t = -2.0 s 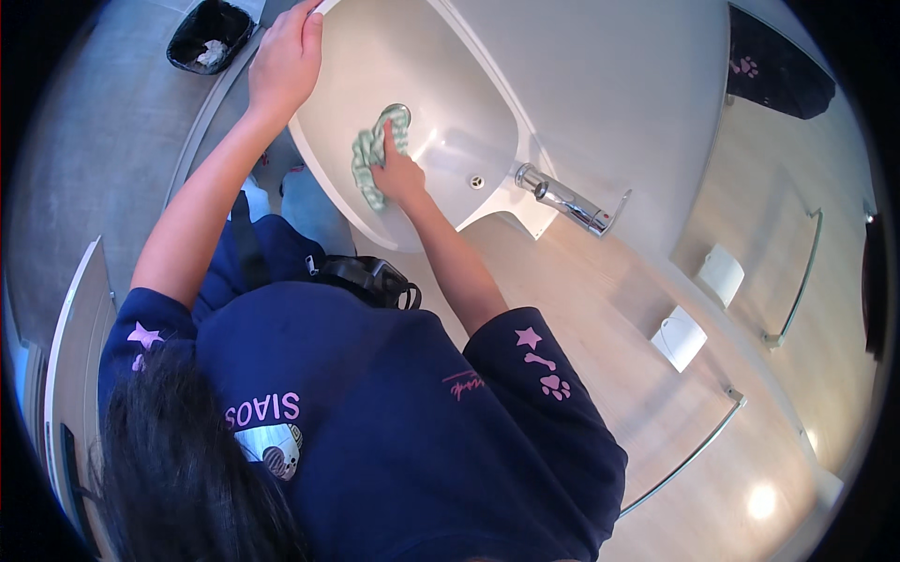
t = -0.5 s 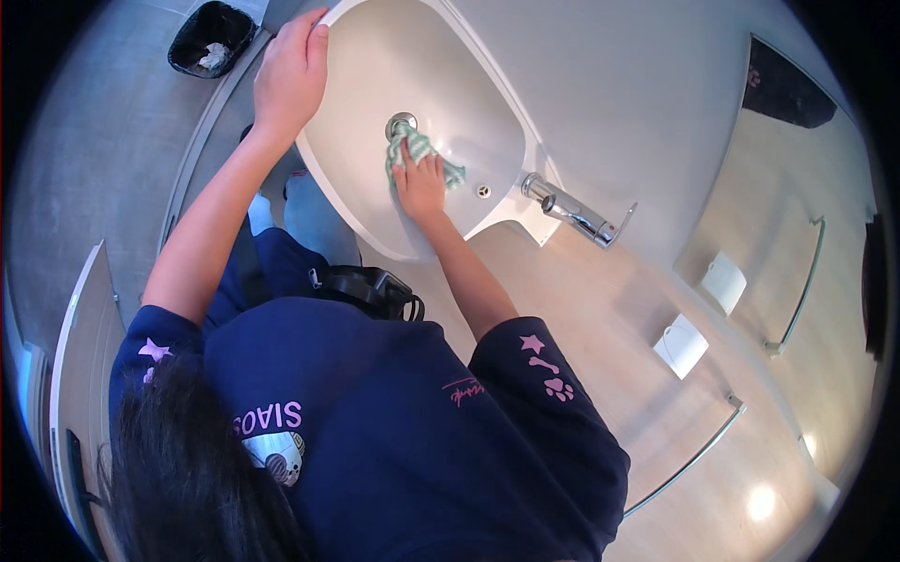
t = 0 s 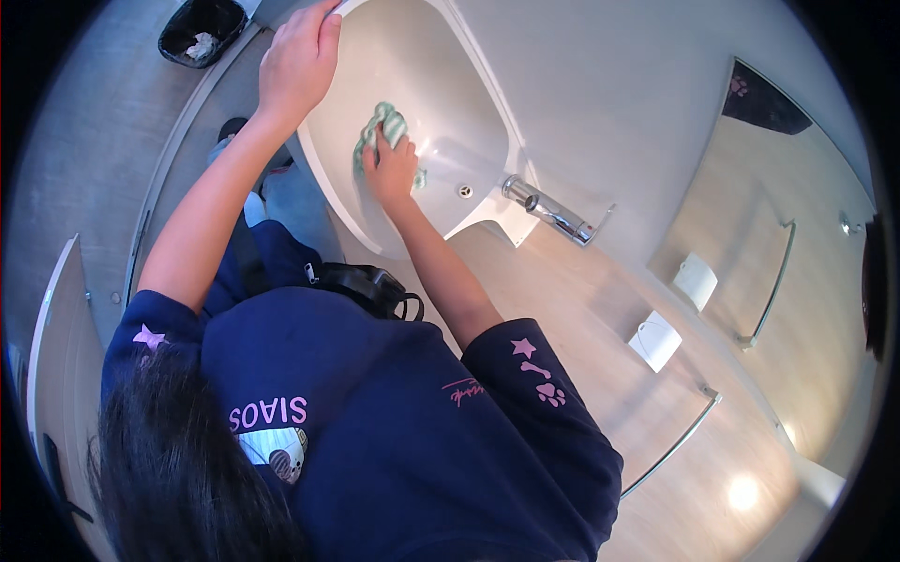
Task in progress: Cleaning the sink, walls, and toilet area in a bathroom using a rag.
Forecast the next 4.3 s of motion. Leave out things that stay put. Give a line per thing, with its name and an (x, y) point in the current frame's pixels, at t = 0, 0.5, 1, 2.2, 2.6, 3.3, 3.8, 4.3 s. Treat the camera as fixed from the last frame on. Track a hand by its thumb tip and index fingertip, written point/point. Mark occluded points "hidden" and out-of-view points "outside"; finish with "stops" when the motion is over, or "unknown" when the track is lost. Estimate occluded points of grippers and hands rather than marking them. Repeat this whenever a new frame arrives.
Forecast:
green and white striped rag: (384, 138) (371, 161) (362, 150) (382, 185) (378, 165) (394, 133) (341, 89) (393, 183)
right hand: (368, 152)/(383, 127) (373, 153)/(395, 119) (369, 153)/(388, 113) (379, 177)/(393, 135) (376, 170)/(387, 129) (378, 127)/(403, 112) (329, 111)/(354, 86) (415, 161)/(402, 137)

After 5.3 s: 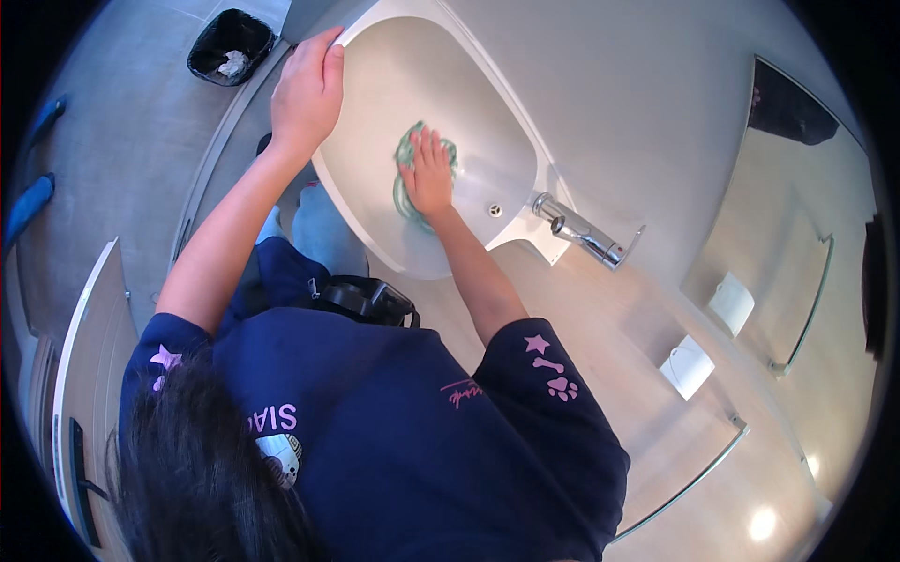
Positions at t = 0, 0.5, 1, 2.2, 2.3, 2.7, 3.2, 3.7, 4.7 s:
green and white striped rag: (419, 171) (419, 214) (413, 234) (353, 190) (351, 187) (316, 131) (316, 127) (336, 118) (296, 127)
chrome faucet lever: (633, 244) (633, 244) (633, 244) (633, 244) (633, 244) (613, 250) (604, 250) (602, 262) (582, 256)
right hand: (393, 170)/(407, 135) (392, 199)/(410, 173) (399, 222)/(399, 197) (623, 248)/(657, 251) (619, 240)/(650, 239) (624, 247)/(609, 256) (623, 259)/(602, 262) (635, 285)/(632, 268) (453, 283)/(449, 268)

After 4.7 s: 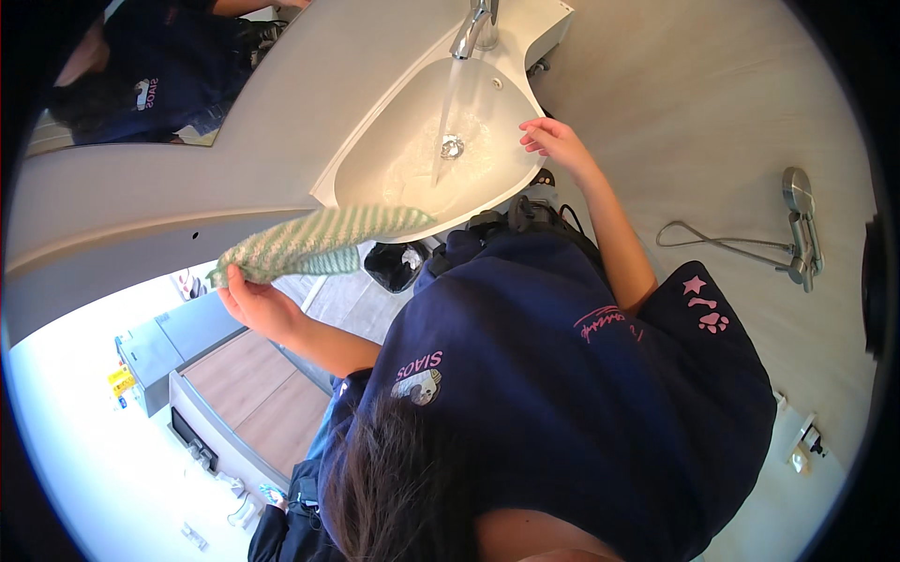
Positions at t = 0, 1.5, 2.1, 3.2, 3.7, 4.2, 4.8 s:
green and white striped rag: (321, 242) (319, 252) (383, 148) (421, 133) (445, 157) (438, 157) (451, 172)
left hand: (230, 269)/(225, 261) (275, 234)/(263, 239) (299, 154)/(298, 146) (349, 199)/(356, 183) (396, 210)/(405, 196) (414, 206)/(414, 203) (384, 223)/(389, 217)
right hand: (531, 127)/(522, 127) (481, 60)/(484, 25) (448, 126)/(443, 120) (512, 90)/(508, 88) (511, 113)/(510, 112) (499, 148)/(496, 148) (517, 132)/(515, 127)

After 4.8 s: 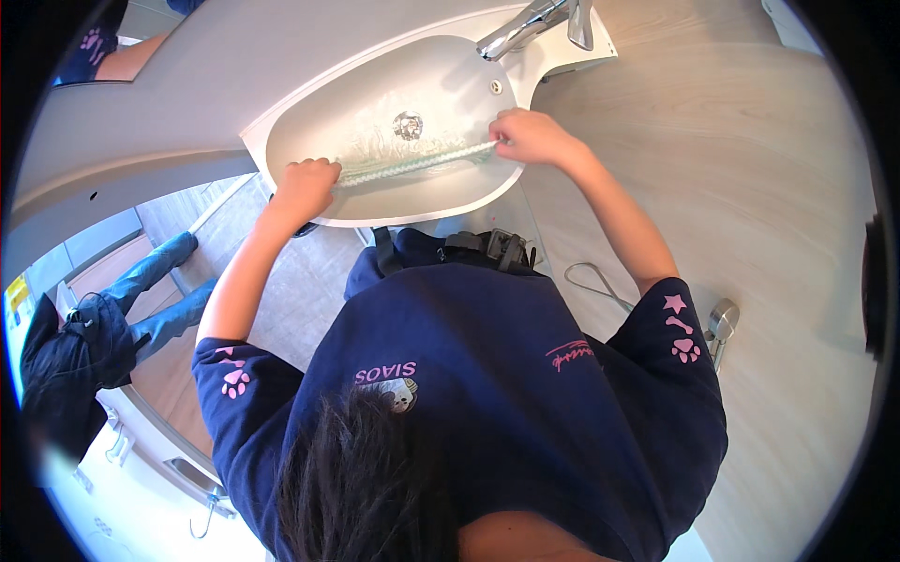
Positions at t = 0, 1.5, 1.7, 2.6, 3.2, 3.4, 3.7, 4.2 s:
green and white striped rag: (415, 157) (410, 138) (409, 136) (407, 139) (404, 104) (409, 129) stops
left hand: (320, 185)/(328, 179) (400, 147)/(407, 119) unknown
right hand: (502, 147)/(501, 140) (407, 132)/(418, 107) (404, 132)/(415, 105) (460, 106)/(455, 98) (473, 115)/(473, 109) (447, 126)/(448, 115) (414, 133)/(417, 107) (415, 135)/(420, 104)

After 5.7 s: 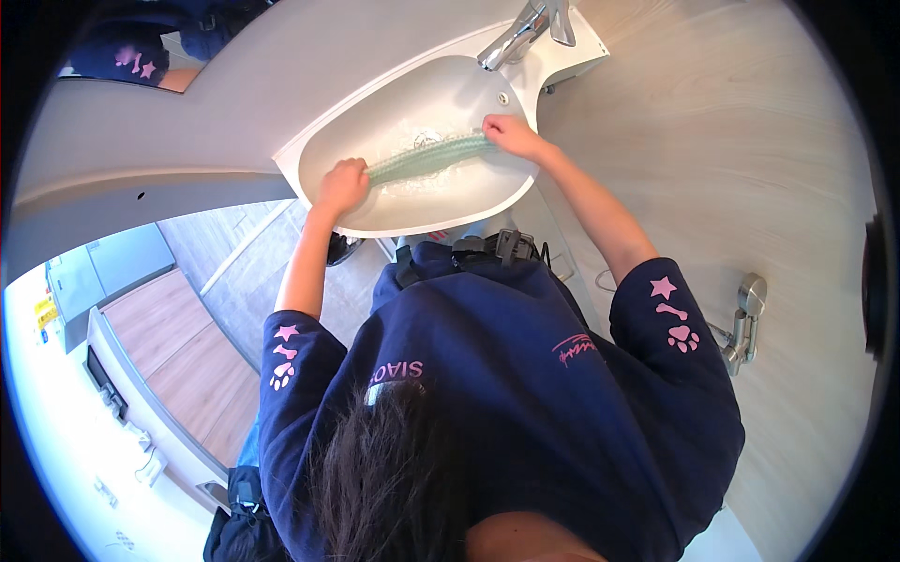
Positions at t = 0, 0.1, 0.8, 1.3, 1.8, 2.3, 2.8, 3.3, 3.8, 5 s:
green and white striped rag: (426, 157) (425, 148) (433, 158) (425, 157) (422, 155) (419, 150) (428, 129) (420, 149) (427, 157) (397, 165)
left hand: (362, 178)/(362, 172) (352, 162)/(351, 156) (414, 175)/(412, 154) (426, 176)/(424, 147) (412, 181)/(415, 151) (374, 194)/(377, 186) (346, 142)/(347, 150) (430, 138)/(420, 133) (398, 136)/(403, 132) (398, 151)/(410, 148)
right hand: (485, 135)/(485, 136) (489, 120)/(488, 122) (456, 144)/(447, 131) (429, 159)/(432, 128) (431, 161)/(425, 128) (479, 162)/(475, 155) (500, 114)/(496, 117) (431, 143)/(424, 147) (413, 143)/(424, 134) (387, 176)/(396, 178)

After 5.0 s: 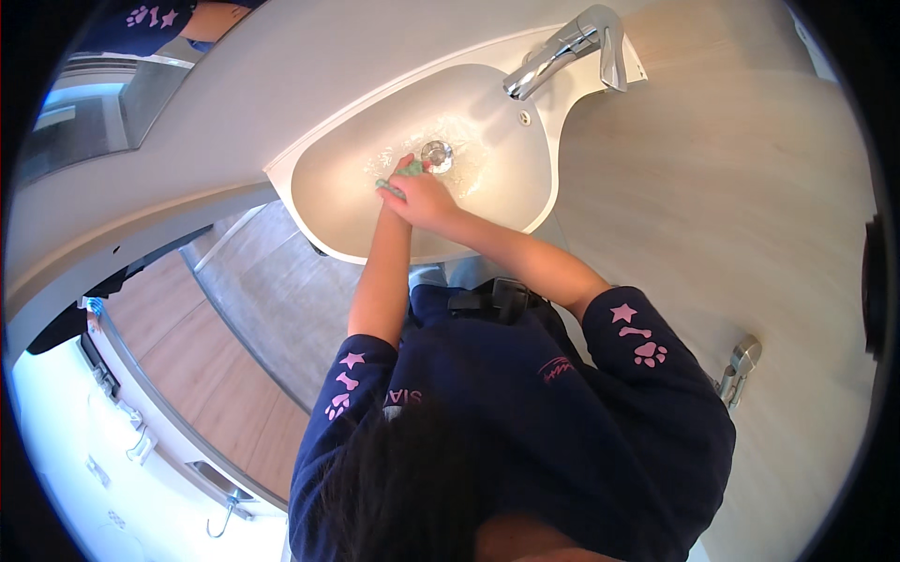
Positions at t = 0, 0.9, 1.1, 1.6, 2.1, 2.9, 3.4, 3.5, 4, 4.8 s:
green and white striped rag: (405, 174) (404, 165) (441, 180) (395, 174) (435, 159) (450, 154) (444, 178) (453, 180) (473, 180) (490, 192)
left hand: (407, 157)/(421, 154) (414, 158)/(429, 158) (409, 157)/(423, 157) (403, 162)/(415, 160) (380, 177)/(385, 183) (408, 135)/(425, 136) (386, 181)/(418, 152) (399, 188)/(442, 154) (460, 206)/(474, 185) (465, 215)/(477, 204)
right hand: (393, 188)/(402, 189) (394, 179)/(408, 182) (433, 151)/(448, 158) (390, 176)/(399, 179) (457, 139)/(466, 139) (474, 167)/(484, 154) (482, 162)/(488, 138) (488, 161)/(492, 137) (500, 167)/(493, 141) (520, 176)/(521, 160)

